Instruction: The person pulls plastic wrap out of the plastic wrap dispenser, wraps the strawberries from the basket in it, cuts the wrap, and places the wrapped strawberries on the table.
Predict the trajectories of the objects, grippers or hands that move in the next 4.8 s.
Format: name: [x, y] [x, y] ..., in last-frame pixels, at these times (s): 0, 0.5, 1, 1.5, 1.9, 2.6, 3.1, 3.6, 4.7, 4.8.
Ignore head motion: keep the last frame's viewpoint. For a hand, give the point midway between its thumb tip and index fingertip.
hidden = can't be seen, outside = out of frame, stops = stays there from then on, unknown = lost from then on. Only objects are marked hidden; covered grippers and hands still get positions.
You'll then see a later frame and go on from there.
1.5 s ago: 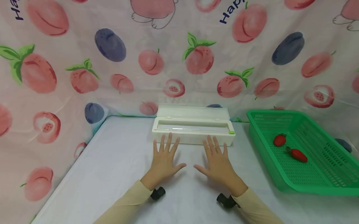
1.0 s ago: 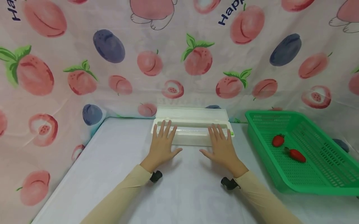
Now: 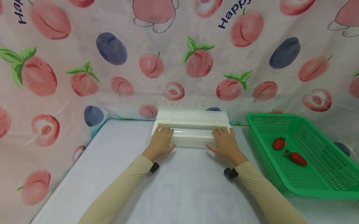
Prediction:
left hand: [175, 138] [178, 137] [178, 136] [178, 133] [178, 132] [188, 127] stops
right hand: [210, 139] [210, 138] [211, 136] [211, 135] [212, 133] [200, 129] [198, 128] [198, 128] [209, 126] [209, 126]

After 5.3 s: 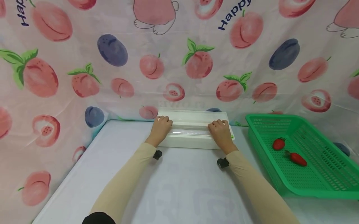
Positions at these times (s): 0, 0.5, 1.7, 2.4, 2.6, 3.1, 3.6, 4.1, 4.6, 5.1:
clear plastic wrap: [192, 131] [191, 129] [194, 129] [194, 128] [194, 128] [193, 128] [193, 127] [194, 125] stops
left hand: [172, 127] [169, 128] [168, 126] [167, 124] [165, 124] [164, 123] [162, 119] [161, 116] [160, 113] [159, 112]
right hand: [209, 126] [210, 129] [223, 128] [225, 126] [225, 126] [226, 124] [229, 120] [230, 115] [232, 112] [235, 111]

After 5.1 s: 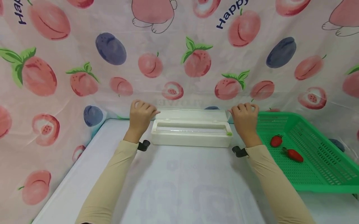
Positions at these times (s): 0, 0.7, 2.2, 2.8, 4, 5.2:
clear plastic wrap: [192, 121] [193, 120] [194, 128] [193, 148] [192, 156] [192, 157]
left hand: [158, 110] [157, 107] [154, 130] [155, 165] [156, 173] [160, 171]
right hand: [233, 109] [236, 106] [240, 124] [234, 159] [229, 176] [223, 172]

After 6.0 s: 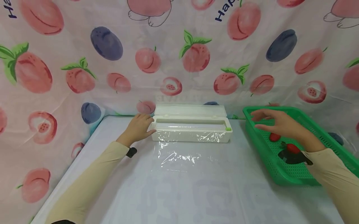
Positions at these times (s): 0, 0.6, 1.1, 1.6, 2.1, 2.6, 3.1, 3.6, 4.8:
red strawberry: [275, 136] [275, 136] [275, 136] [275, 136] [275, 136] [270, 134] [261, 131] hidden [267, 120]
right hand: [253, 122] [272, 119] [275, 122] [285, 124] [284, 126] [277, 126] [265, 127] [257, 126] [269, 117]

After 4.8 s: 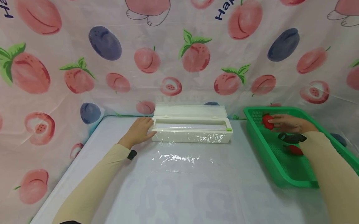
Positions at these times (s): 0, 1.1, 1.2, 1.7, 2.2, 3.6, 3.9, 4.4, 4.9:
red strawberry: [268, 121] [240, 117] [234, 120] [207, 140] [196, 154] [195, 163] stops
left hand: [156, 128] [156, 128] [156, 128] [156, 128] [156, 128] [156, 128] [156, 128] [155, 127] [174, 147]
right hand: [270, 118] [238, 117] [232, 119] [206, 139] [196, 153] [196, 161] [196, 159] [198, 157] [203, 157]

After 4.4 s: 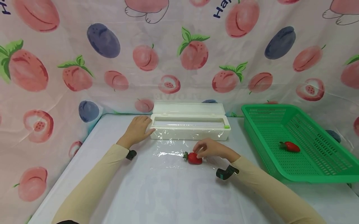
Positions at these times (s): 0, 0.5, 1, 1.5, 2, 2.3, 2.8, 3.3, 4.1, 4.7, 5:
clear plastic wrap: [188, 149] [188, 149] [188, 149] [189, 149] [189, 147] [190, 147] [190, 145] [190, 143] [190, 143] [191, 141] [193, 141]
left hand: [154, 125] [173, 145] [179, 165] [177, 163] [178, 158] [177, 157] [177, 150] [178, 146] [180, 143] [193, 148] [197, 149]
right hand: [197, 154] [202, 154] [207, 167] [207, 169] [206, 166] [206, 167] [208, 158] [204, 153] stops

